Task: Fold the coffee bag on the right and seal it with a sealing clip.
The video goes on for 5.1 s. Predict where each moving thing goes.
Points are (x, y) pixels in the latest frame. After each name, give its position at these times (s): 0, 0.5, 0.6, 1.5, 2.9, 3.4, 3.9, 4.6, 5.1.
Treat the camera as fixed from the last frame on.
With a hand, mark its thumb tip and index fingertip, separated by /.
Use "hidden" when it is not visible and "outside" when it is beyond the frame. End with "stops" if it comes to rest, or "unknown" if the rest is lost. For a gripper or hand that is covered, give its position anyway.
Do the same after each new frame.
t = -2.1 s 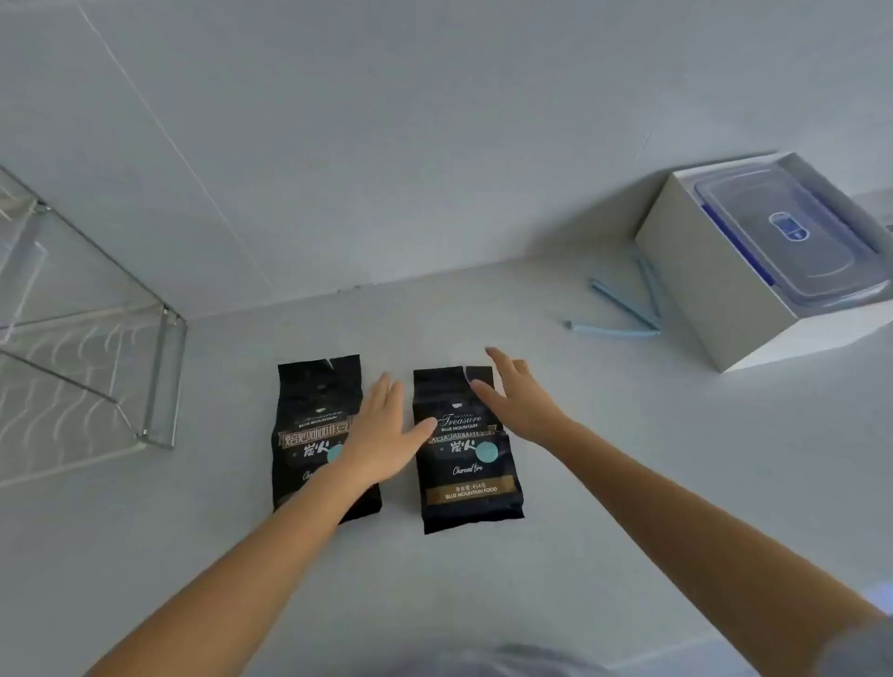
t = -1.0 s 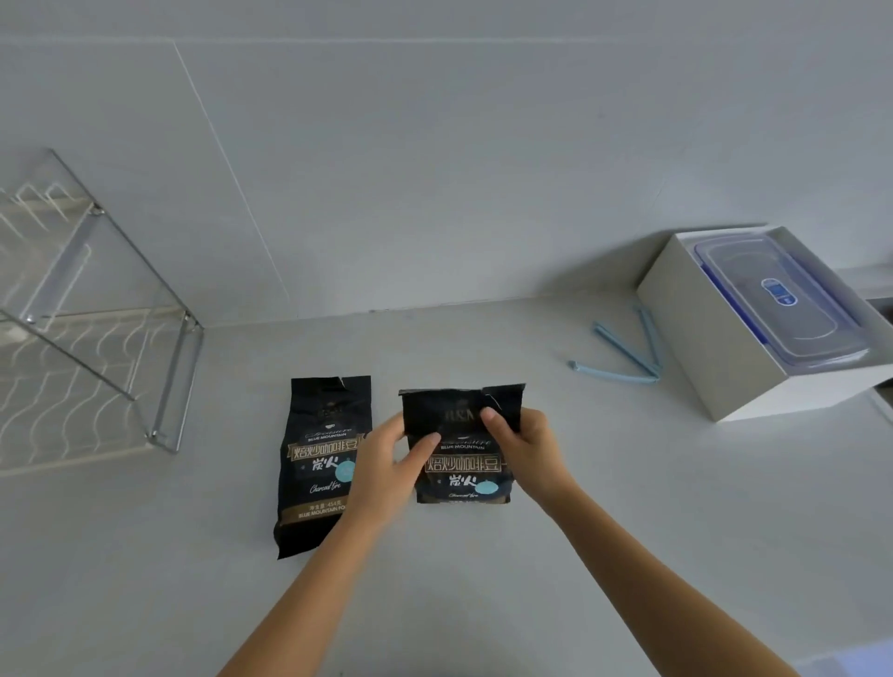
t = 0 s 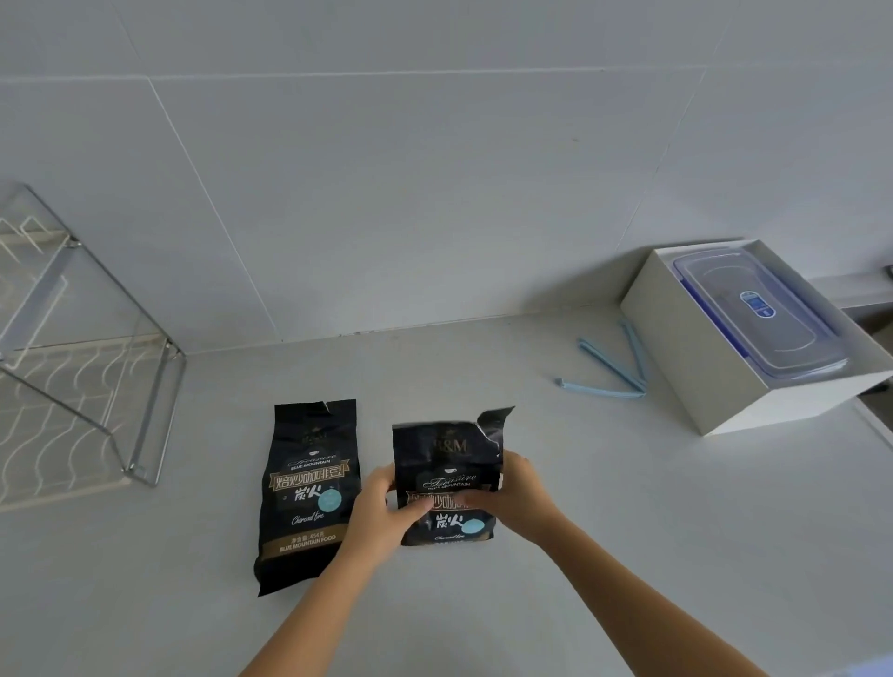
black coffee bag: (446, 483) (443, 478) (442, 468) (445, 492) (449, 512) (451, 507) (449, 505) (448, 510) (450, 516)
light blue sealing clip: (607, 378) (607, 378) (607, 378) (607, 378) (607, 378) (607, 378) (549, 444) (539, 457) (476, 483)
left hand: (431, 495)/(421, 470) (439, 471)/(431, 462) (433, 472)/(419, 463) (417, 482)/(418, 444) (433, 498)/(427, 483) (430, 499)/(429, 486) (430, 495)/(427, 482) (428, 498)/(426, 490) (429, 504)/(424, 494)
right hand: (455, 497)/(460, 469) (454, 474)/(460, 467) (465, 457)/(474, 441) (478, 467)/(470, 440) (465, 493)/(470, 487) (595, 403)/(608, 378) (539, 473)/(543, 465) (554, 491)/(552, 493) (504, 489)/(502, 483)

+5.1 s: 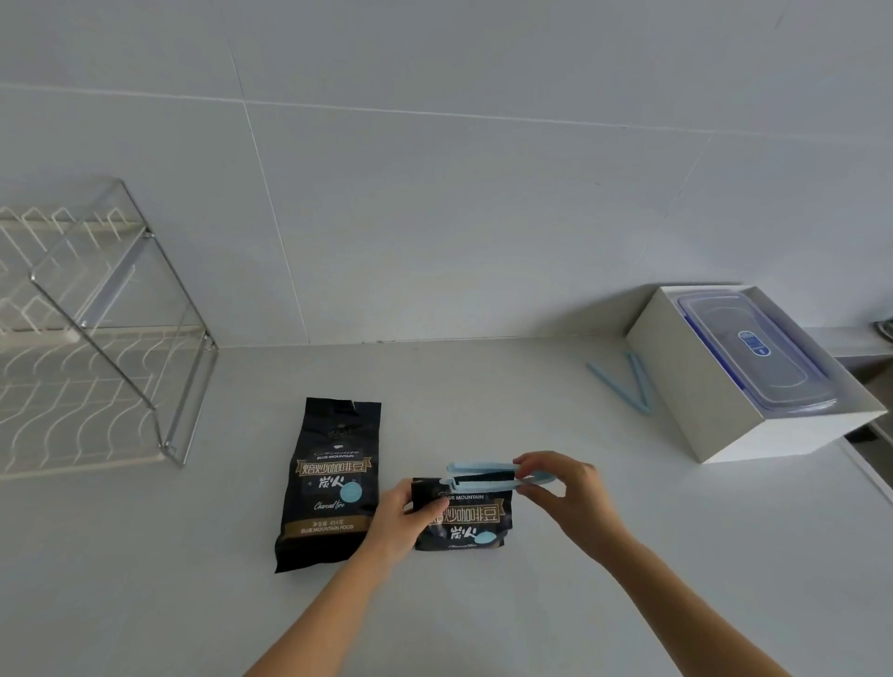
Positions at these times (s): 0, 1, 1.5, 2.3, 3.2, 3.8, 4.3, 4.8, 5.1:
black coffee bag: (463, 514) (458, 514) (451, 520) (445, 525) (442, 534) (447, 527) (448, 530) (456, 571) (461, 586)
light blue sealing clip: (495, 477) (440, 482) (445, 481) (459, 490) (465, 501) (473, 497) (476, 500) hidden hidden
left hand: (445, 500)/(439, 492) (446, 497)/(447, 488) (430, 510)/(442, 499) (406, 486)/(419, 484) (410, 491)/(416, 491) (427, 487)/(429, 496) (428, 495)/(437, 502) (414, 522)/(422, 532) (422, 526)/(420, 547)
right hand: (518, 489)/(519, 481) (458, 486)/(446, 462) (411, 499)/(411, 483) (403, 496)/(412, 484) (411, 508)/(419, 502) (426, 503)/(430, 500) (424, 501)/(434, 508) (402, 529)/(409, 524) (403, 589)/(423, 558)

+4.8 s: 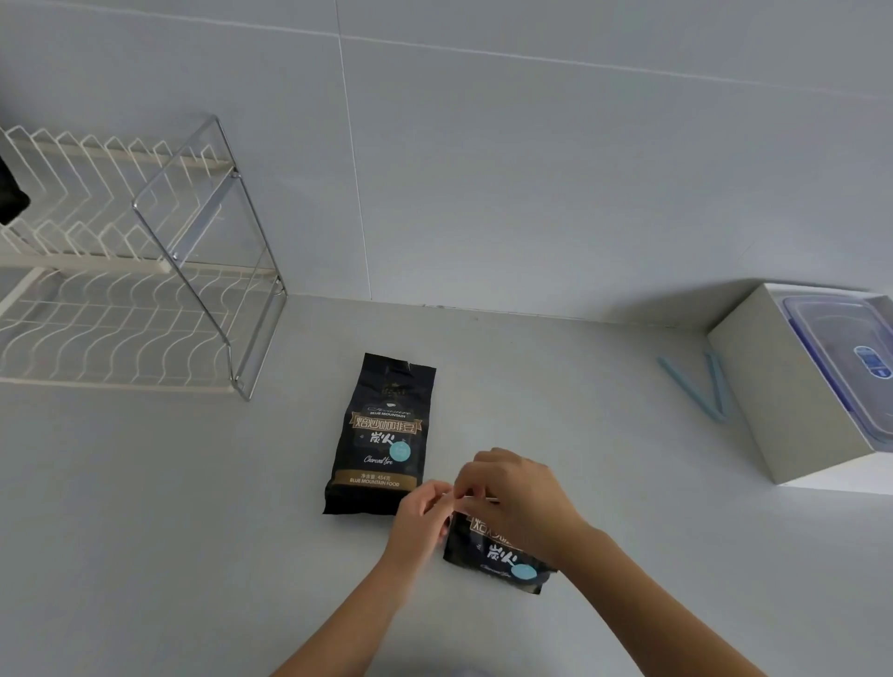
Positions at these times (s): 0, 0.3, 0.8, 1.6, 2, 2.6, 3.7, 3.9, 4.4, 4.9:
black coffee bag: (497, 547) (500, 563) (504, 574) (510, 559) (525, 562) (521, 559) (505, 555) (509, 555) (497, 567) (506, 577)
light blue sealing clip: hidden hidden hidden (544, 523) (544, 539) (540, 540) (507, 536) (507, 534) (498, 544) (506, 558)
left hand: (459, 491)/(465, 502) (466, 497)/(462, 516) (455, 519)/(441, 534) (555, 516)/(544, 499) (559, 532)/(539, 524) (545, 527)/(534, 520) (490, 538)/(492, 522) (506, 537)/(504, 526) (499, 543)/(496, 527) (505, 562)/(501, 491)
right hand: (449, 497)/(456, 494) (444, 555)/(465, 529) (441, 545)/(455, 550) (538, 533)/(535, 520) (565, 542)/(558, 531) (562, 539)/(560, 528) (516, 555)/(526, 533) (505, 532)/(513, 524) (498, 539)/(505, 539) (511, 575)/(510, 533)

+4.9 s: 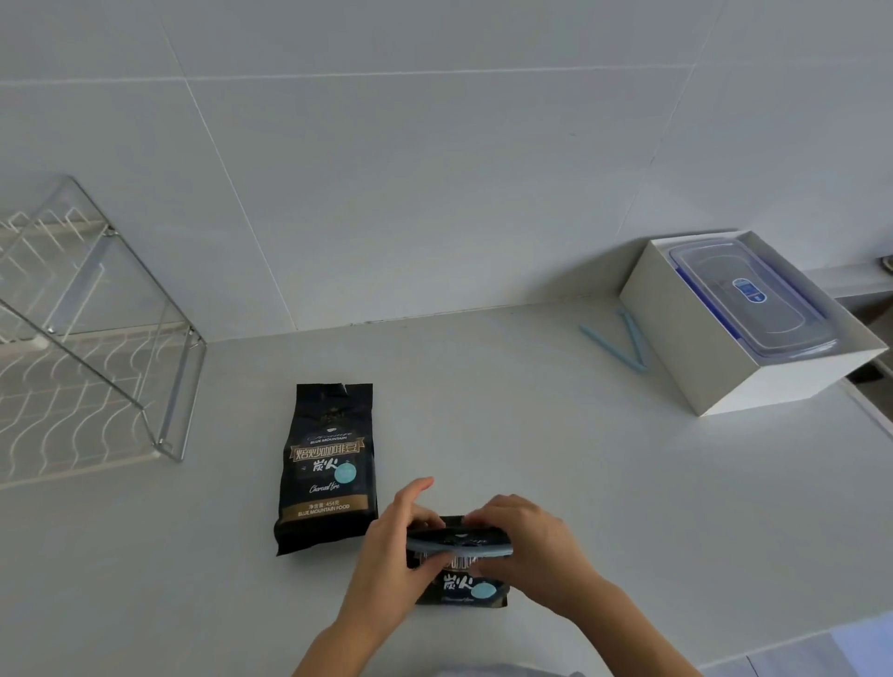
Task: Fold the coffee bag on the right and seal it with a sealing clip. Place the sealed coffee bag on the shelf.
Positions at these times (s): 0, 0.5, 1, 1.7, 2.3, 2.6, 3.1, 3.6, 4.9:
black coffee bag: (462, 567) (457, 567) (445, 570) (467, 560) (464, 561) (453, 562) (285, 500) outside outside
light blue sealing clip: (459, 549) (448, 542) (461, 541) (469, 541) (464, 539) (452, 544) (271, 469) outside outside
left hand: (460, 553)/(440, 486) (451, 552)/(433, 529) (422, 549)/(429, 533) (467, 545)/(463, 525) (468, 528)/(470, 510) (427, 575)/(419, 521) (207, 511)/(175, 462) outside outside
right hand: (467, 564)/(461, 523) (452, 547)/(453, 523) (398, 537)/(406, 539) (503, 539)/(498, 528) (498, 546)/(509, 510) (473, 595)/(475, 527) (279, 530)/(301, 469) outside outside

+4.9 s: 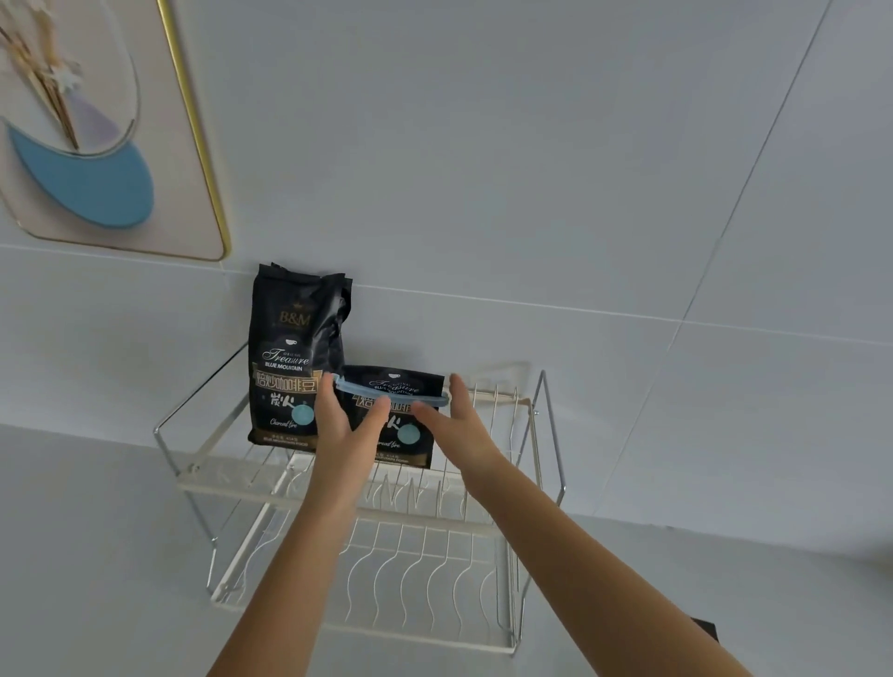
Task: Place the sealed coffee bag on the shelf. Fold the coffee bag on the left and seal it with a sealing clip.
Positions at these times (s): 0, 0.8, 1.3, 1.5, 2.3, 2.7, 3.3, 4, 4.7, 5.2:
black coffee bag: (705, 630) (705, 630) (705, 630) outside outside outside outside outside outside outside
left hand: (388, 392)/(334, 359) (796, 641)/(735, 541) outside/(659, 672) outside/(634, 671) outside outside outside outside outside outside
right hand: (414, 403)/(438, 376) (787, 596)/(792, 525) outside/(775, 648) outside outside outside outside outside outside outside

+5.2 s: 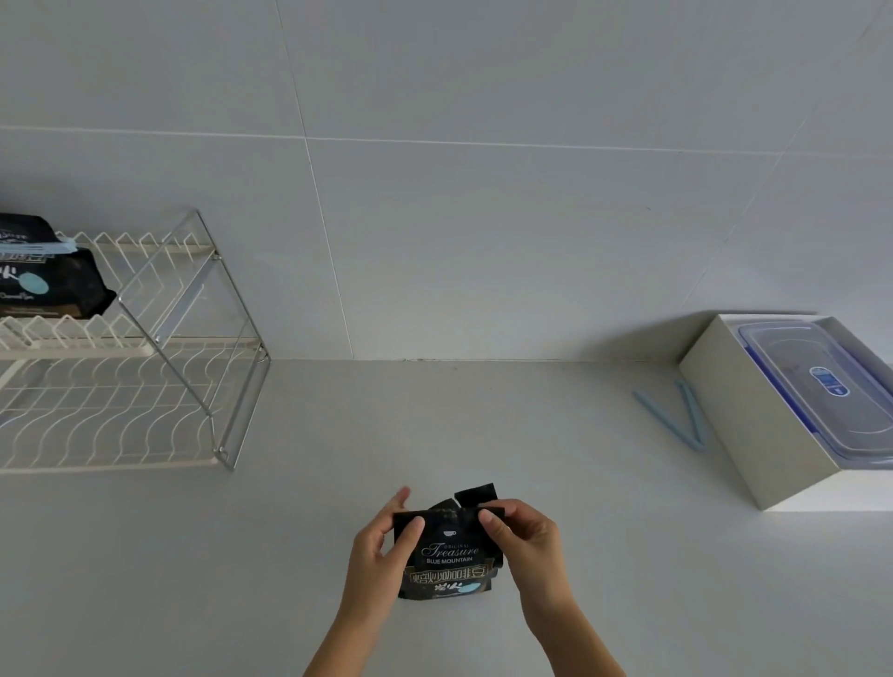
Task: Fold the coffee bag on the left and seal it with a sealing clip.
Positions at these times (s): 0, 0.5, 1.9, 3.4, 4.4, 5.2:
black coffee bag: (448, 551) (451, 549) (511, 541) (500, 617) (486, 609) (487, 619)
light blue sealing clip: (681, 417) (681, 417) (672, 420) (495, 561) (473, 548) (501, 567)
left hand: (425, 517)/(430, 511) (424, 515)/(433, 524) (506, 485)/(500, 484) (487, 573)/(473, 538) (450, 553)/(444, 546) (443, 569)/(429, 577)
right hand: (480, 520)/(476, 521) (483, 512)/(500, 535) (659, 452)/(671, 442) (517, 569)/(502, 538) (453, 541)/(459, 531) (435, 559)/(437, 550)

